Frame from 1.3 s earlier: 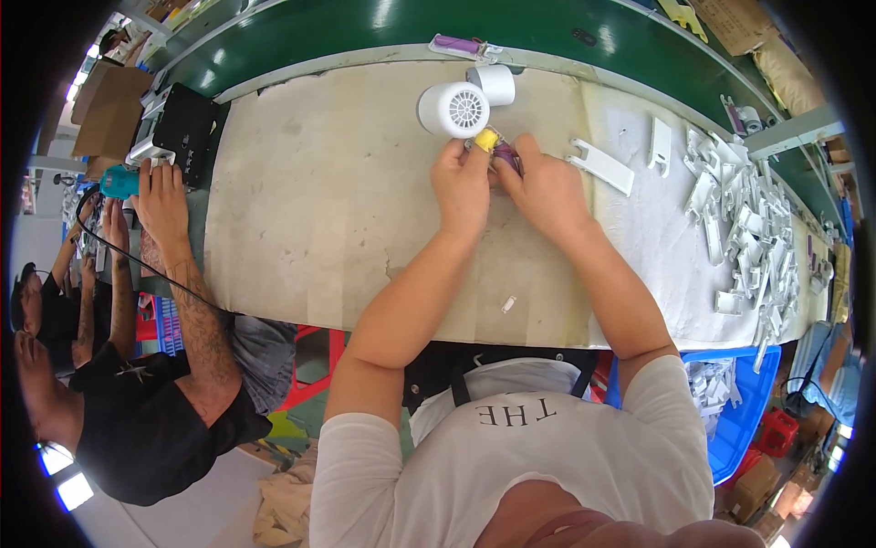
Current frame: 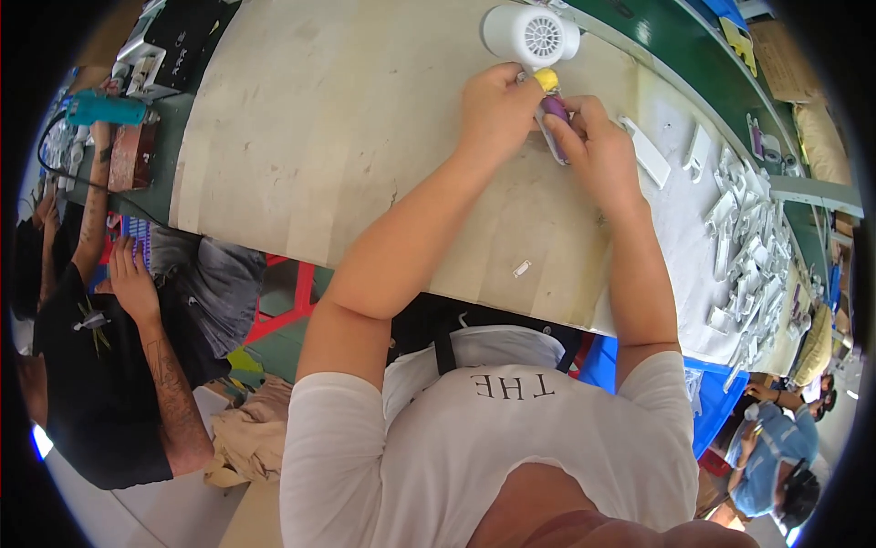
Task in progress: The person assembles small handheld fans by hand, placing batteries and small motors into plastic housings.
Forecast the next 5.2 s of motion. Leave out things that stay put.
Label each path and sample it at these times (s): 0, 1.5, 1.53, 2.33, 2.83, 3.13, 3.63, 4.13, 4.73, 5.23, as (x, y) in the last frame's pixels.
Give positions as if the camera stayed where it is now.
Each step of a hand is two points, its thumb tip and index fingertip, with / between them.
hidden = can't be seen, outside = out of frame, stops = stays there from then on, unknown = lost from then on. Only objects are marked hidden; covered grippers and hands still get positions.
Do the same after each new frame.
white handheld fan with purple battery: (539, 66) (524, 70) (526, 69) (519, 63) (522, 52) (507, 46) (495, 43) (243, 67) (210, 101) (210, 101)
white handheld fan with purple battery: (543, 20) (543, 20) (543, 20) (543, 20) (543, 20) (543, 20) (543, 20) (537, 17) (611, 126) (583, 167)
white plastic handle cover: (647, 152) (647, 152) (647, 152) (646, 149) (578, 78) (568, 74) (561, 99) (344, 93) (211, 131) (211, 131)
left hand: (541, 76)/(542, 86) (513, 62)/(532, 66) (513, 63)/(532, 66) (501, 58)/(516, 61) (516, 71)/(520, 53) (510, 65)/(500, 44) (495, 50)/(495, 35) (241, 86)/(226, 79) (548, 91)/(566, 82) (540, 106)/(560, 108)
right hand: (548, 121)/(568, 116) (609, 113)/(565, 126) (607, 112)/(564, 125) (632, 161)/(648, 129) (563, 119)/(578, 59) (548, 109)/(565, 51) (550, 122)/(565, 133) (536, 54)/(563, 18) (678, 149)/(660, 120) (662, 206)/(657, 146)

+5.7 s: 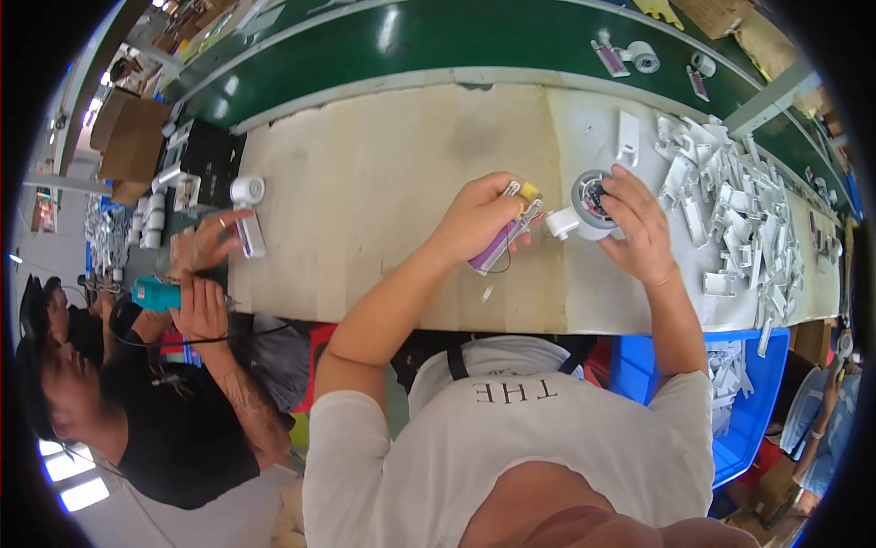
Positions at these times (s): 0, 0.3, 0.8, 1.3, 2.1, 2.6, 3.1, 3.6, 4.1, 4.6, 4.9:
white handheld fan with purple battery: (550, 222) (553, 220) (544, 234) (464, 172) (464, 151) (436, 145) (410, 148) (387, 148) (345, 147) (309, 163) (290, 172)
white handheld fan with purple battery: (626, 58) (626, 58) (626, 58) (626, 58) (626, 58) (626, 58) (626, 58) (626, 58) (626, 58) (565, 31) (605, 92)
white plastic handle cover: hidden hidden hidden hidden (581, 195) (466, 152) (440, 144) (430, 158) (377, 168) (327, 183) (302, 192)
left hand: (520, 201)/(536, 200) (531, 232)/(530, 222) (524, 263)/(518, 246) (456, 168)/(477, 166) (467, 155)/(479, 145) (449, 148)/(458, 133) (436, 152)/(431, 131) (382, 158)/(395, 137) (355, 149)/(345, 144) (273, 179)/(265, 181) (459, 121)/(488, 130)
right hand: (600, 222)/(606, 194) (604, 217)/(598, 191) (574, 249)/(545, 195) (686, 163)/(672, 146) (600, 223)/(608, 205) (509, 187)/(496, 137) (471, 174)/(455, 129) (457, 175)/(474, 172) (493, 99)/(509, 87) (507, 70)/(502, 47) (518, 142)/(508, 107)

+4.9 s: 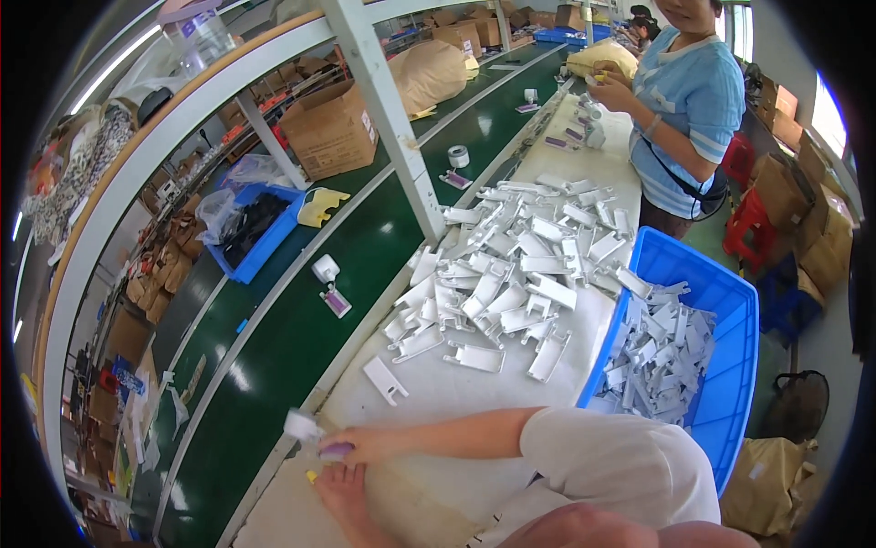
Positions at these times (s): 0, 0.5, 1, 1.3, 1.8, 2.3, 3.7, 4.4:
white handheld fan with purple battery: (315, 436) (300, 486) (353, 450) (370, 486) (358, 498) (366, 497) (372, 500) (335, 510)
left hand: (310, 477)/(329, 461) (292, 505)/(296, 490) (330, 446)/(337, 438) (344, 486)/(349, 478) (353, 504)/(359, 497) (378, 512)/(370, 506) (370, 496)/(377, 490) (333, 509)/(337, 490)
right hand: (344, 461)/(317, 447) (363, 465)/(343, 446) (369, 445)/(334, 408) (379, 467)/(344, 436) (368, 453)/(336, 463) (378, 472)/(342, 474) (479, 332)/(487, 305) (453, 435)/(455, 411)

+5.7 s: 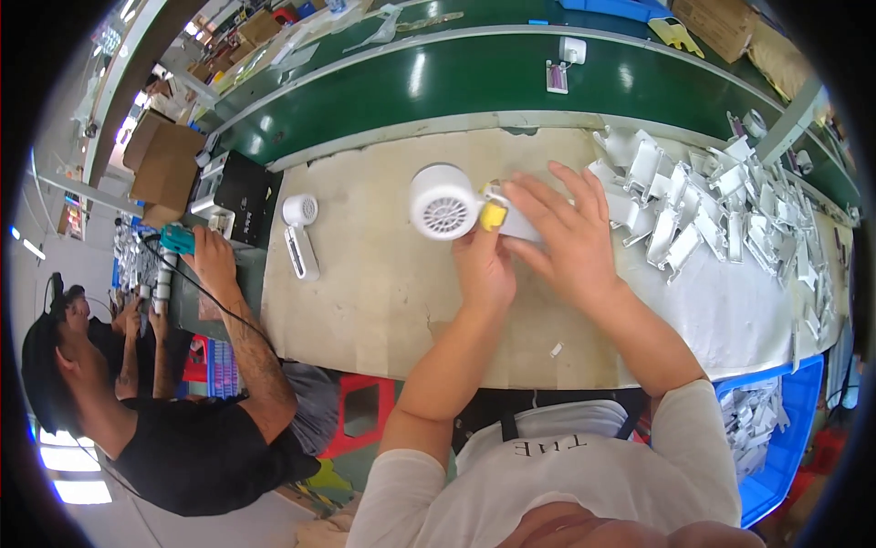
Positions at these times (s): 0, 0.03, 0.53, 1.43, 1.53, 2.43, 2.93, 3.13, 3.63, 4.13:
white handheld fan with purple battery: (476, 211) (469, 213) (409, 219) (328, 230) stops
white handheld fan with purple battery: (564, 63) (564, 63) (564, 63) (547, 86) (540, 101) (560, 245) (585, 242) (598, 279) (546, 234) (514, 201)
white plastic handle cover: (520, 219) (517, 219) (466, 231) (327, 254) stops
left hand: (491, 211)/(485, 187) (482, 211)/(478, 186) (406, 211)/(408, 182) (391, 206)/(376, 190) (428, 190)/(430, 181) (532, 231)/(547, 234) (557, 265)/(549, 252) (574, 309)/(564, 289) (546, 235)/(562, 236) (512, 200)/(527, 192)
right hand: (532, 228)/(526, 182) (531, 228)/(530, 182) (482, 249)/(503, 233) (535, 97)/(539, 94) (530, 110)/(530, 106) (602, 239)/(596, 197) (609, 250)/(600, 207) (620, 281)/(599, 242) (659, 174)/(635, 152) (633, 164)/(621, 149)

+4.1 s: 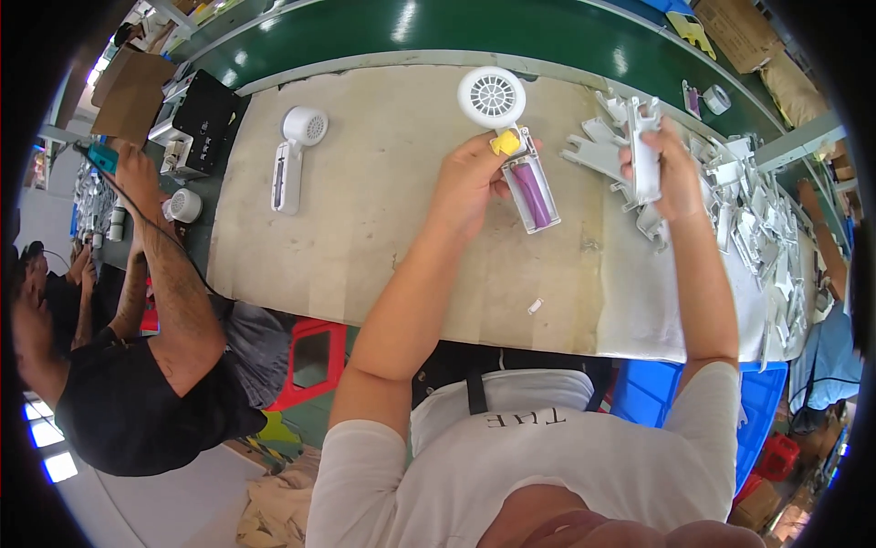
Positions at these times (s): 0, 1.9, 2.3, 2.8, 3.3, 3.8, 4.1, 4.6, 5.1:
white handheld fan with purple battery: (509, 142) (441, 154) (355, 138) (327, 144) stops
white handheld fan with purple battery: (705, 100) (705, 100) (705, 100) (666, 72) (558, 128) (524, 180) (540, 191) (551, 205) (576, 204)
white plastic handle cover: (645, 153) (508, 177) (355, 182) (321, 171) stops
left hand: (511, 139)/(526, 135) (447, 152)/(454, 116) (352, 152)/(331, 135) (387, 139)/(374, 113) (501, 138)/(530, 127) (487, 145)/(526, 173) (492, 146)/(520, 164) (510, 165)/(551, 160) (544, 210)/(547, 201)
right hand: (643, 131)/(632, 114) (541, 185)/(547, 179) (587, 97)/(596, 99) (654, 77)/(673, 69) (543, 186)/(582, 95) (571, 216)/(593, 122) (602, 178)/(572, 153) (552, 229)/(598, 146) (628, 212)/(621, 179)

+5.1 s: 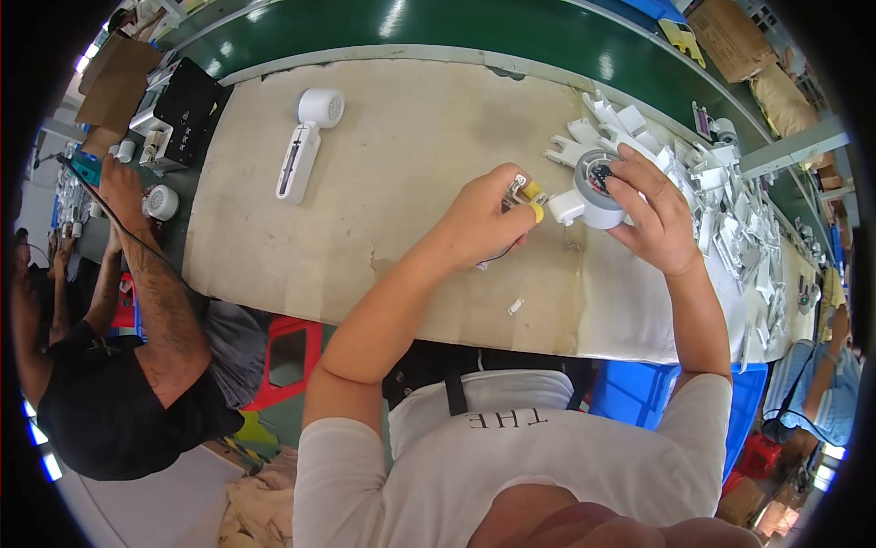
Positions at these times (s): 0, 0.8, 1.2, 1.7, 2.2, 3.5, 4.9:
white handheld fan with purple battery: (564, 203) (574, 211) (515, 166) (501, 168) (492, 143) (418, 140) (237, 149)
white handheld fan with purple battery: (712, 126) (712, 126) (712, 126) (712, 126) (712, 126) (712, 126) (628, 51)
white plastic handle cover: hidden hidden hidden hidden (663, 247) (474, 154) (234, 175)
left hand: (528, 208)/(531, 200) (551, 238)/(541, 231) (515, 165)/(527, 168) (510, 167)/(520, 152) (489, 147)/(500, 130) (425, 134)/(428, 114) (392, 115)/(405, 119)
right hand: (613, 214)/(609, 180) (585, 234)/(559, 179) (556, 206)/(561, 209) (601, 211)/(601, 215) (671, 249)/(668, 231) (493, 169)/(498, 128) (632, 69)/(624, 77)

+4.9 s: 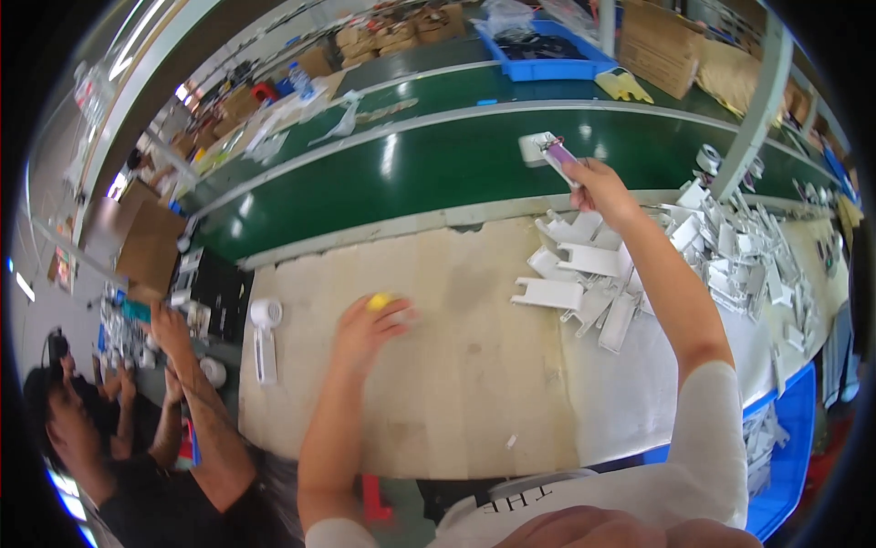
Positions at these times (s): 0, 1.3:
white handheld fan with purple battery: (550, 155) (524, 347)
left hand: (373, 299)/(387, 296) (495, 347)/(500, 337)
right hand: (564, 167)/(565, 175) (572, 312)/(553, 300)

